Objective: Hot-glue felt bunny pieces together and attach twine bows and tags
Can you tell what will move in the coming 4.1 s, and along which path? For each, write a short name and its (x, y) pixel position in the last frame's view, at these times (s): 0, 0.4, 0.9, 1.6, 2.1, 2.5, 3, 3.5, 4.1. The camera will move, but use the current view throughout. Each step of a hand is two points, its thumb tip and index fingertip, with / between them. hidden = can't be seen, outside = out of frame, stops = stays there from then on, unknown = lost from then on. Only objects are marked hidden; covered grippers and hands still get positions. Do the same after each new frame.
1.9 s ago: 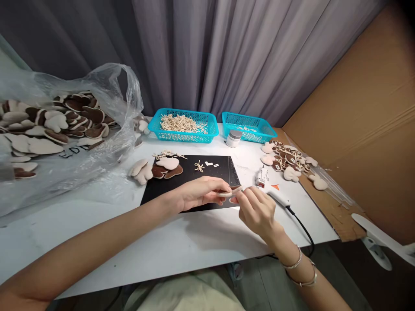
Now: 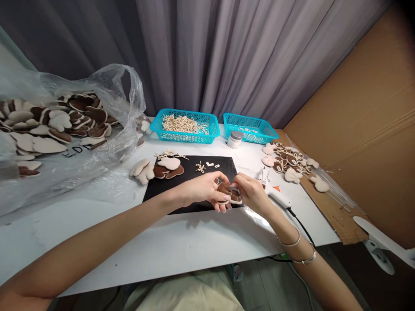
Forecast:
brown and cream felt bunny: (230, 193) (228, 193) (227, 181) (227, 184) (227, 189) (230, 191) (221, 182) (221, 183) (225, 188)
left hand: (234, 199)/(230, 188) (231, 202)/(229, 199) (230, 185)/(236, 185) (230, 185)/(227, 189) (232, 189)/(227, 197) (234, 193)/(228, 201) (229, 189)/(225, 189) (228, 181)/(223, 188) (231, 186)/(227, 188)
right hand: (239, 184)/(238, 193) (230, 181)/(235, 189) (237, 192)/(239, 200) (242, 201)/(235, 207) (244, 219)/(233, 222) (250, 195)/(243, 202) (238, 181)/(231, 188) (243, 196)/(237, 205) (237, 220)/(229, 232)

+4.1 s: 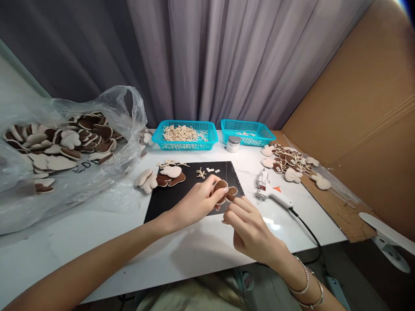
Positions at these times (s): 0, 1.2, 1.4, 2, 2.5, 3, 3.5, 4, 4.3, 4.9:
brown and cream felt bunny: (224, 192) (227, 188) (225, 186) (226, 194) (224, 195) (219, 185) (219, 178) (221, 171) (222, 170) (221, 177)
left hand: (229, 189)/(226, 192) (229, 186)/(233, 194) (228, 184)/(229, 194) (232, 197)/(231, 201) (233, 196)/(231, 202) (226, 185)/(222, 191) (222, 171)/(220, 180) (221, 169)/(224, 170) (221, 168)/(222, 167) (224, 173)/(221, 176)
right hand: (238, 221)/(230, 233) (232, 189)/(232, 197) (240, 197)/(235, 206) (240, 190)/(233, 199) (231, 178)/(224, 181) (229, 177)/(231, 187) (226, 178)/(226, 184) (232, 172)/(225, 177) (232, 171)/(225, 173) (223, 181)/(223, 182)

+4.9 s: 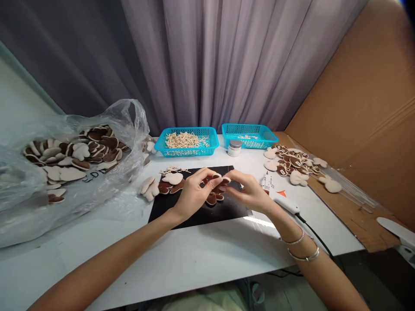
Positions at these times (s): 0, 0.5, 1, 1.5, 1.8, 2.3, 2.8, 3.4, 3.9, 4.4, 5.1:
brown and cream felt bunny: (220, 183) (222, 173) (218, 179) (218, 177) (219, 180) (218, 181) stops
left hand: (223, 179)/(221, 182) (224, 181)/(223, 172) (221, 175)/(221, 186) (227, 182)/(224, 188) (223, 175)/(226, 186) (219, 172)/(225, 183) (221, 177)/(222, 190) stops
right hand: (223, 187)/(223, 188) (226, 178)/(224, 178) (226, 183)/(221, 185) (227, 183)/(221, 181) (227, 182)/(221, 182) (226, 183)/(221, 182) (227, 186)/(222, 188) stops

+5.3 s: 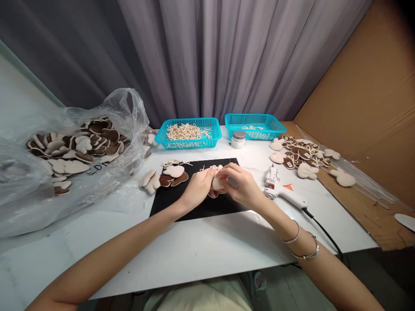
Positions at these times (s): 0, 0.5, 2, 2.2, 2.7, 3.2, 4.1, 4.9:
left hand: (218, 166)/(221, 182) (218, 165)/(220, 178) (219, 170)/(219, 181) (220, 171)/(219, 182) (219, 169)/(219, 182) (219, 168)/(220, 181) (217, 167)/(223, 176) (225, 175)/(225, 174)
right hand: (226, 179)/(219, 180) (225, 177)/(223, 174) (229, 177)/(220, 179) (231, 178)/(223, 180) (230, 178)/(222, 179) (229, 176)/(222, 177) (228, 175)/(227, 172) (230, 173)/(226, 169)

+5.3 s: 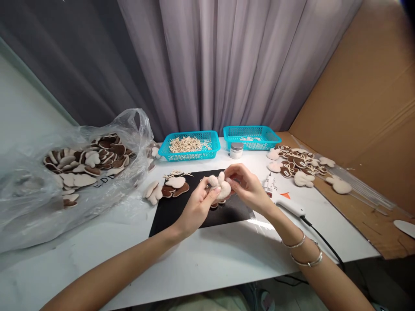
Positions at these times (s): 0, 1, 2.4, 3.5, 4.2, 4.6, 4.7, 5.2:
brown and cream felt bunny: (220, 187) (221, 188) (221, 183) (220, 186) (234, 242) (203, 218) (200, 218) (194, 218)
cream felt bunny: (176, 181) (176, 181) (176, 181) (176, 181) (176, 181) (176, 181) (176, 181) (169, 177)
left hand: (221, 188)/(221, 186) (223, 187)/(222, 192) (220, 180)/(219, 180) (218, 179)/(222, 182) (233, 230)/(241, 242) (214, 214)/(220, 213) (204, 206)/(208, 201) (184, 193)/(179, 187)
right hand: (228, 180)/(227, 177) (224, 183)/(222, 179) (227, 181)/(224, 180) (225, 174)/(223, 169) (204, 162)/(207, 169) (234, 158)/(240, 160) (229, 163)/(235, 164) (280, 127)/(275, 138)

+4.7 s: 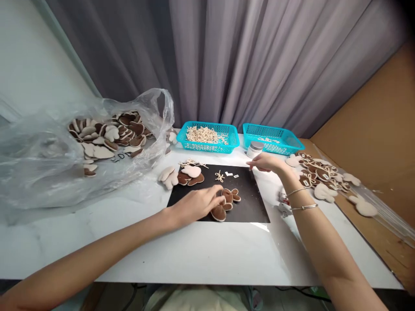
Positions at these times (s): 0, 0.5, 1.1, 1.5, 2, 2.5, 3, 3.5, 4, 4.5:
brown and cream felt bunny: (196, 180) (194, 177) (220, 196) (247, 215) (248, 211) (242, 208) (243, 210) (246, 211) (247, 211) (258, 198)
cream felt bunny: (191, 171) (184, 162) stops
left hand: (221, 197)/(224, 193) (198, 180)/(193, 174) (215, 194)/(224, 185) (258, 225)/(243, 208) (248, 217)/(243, 215) (240, 216)/(239, 210) (243, 216)/(240, 210) (245, 211)/(244, 214) (242, 211)/(246, 215) (257, 203)/(256, 202)
right hand: (246, 158)/(253, 161) (312, 130)/(303, 141) (288, 210)/(280, 215) (269, 209)/(259, 214) (259, 209)/(248, 214) (254, 213)/(245, 216) (258, 215)/(247, 217) (261, 215)/(253, 215) (274, 226)/(268, 230) (275, 231)/(265, 235)

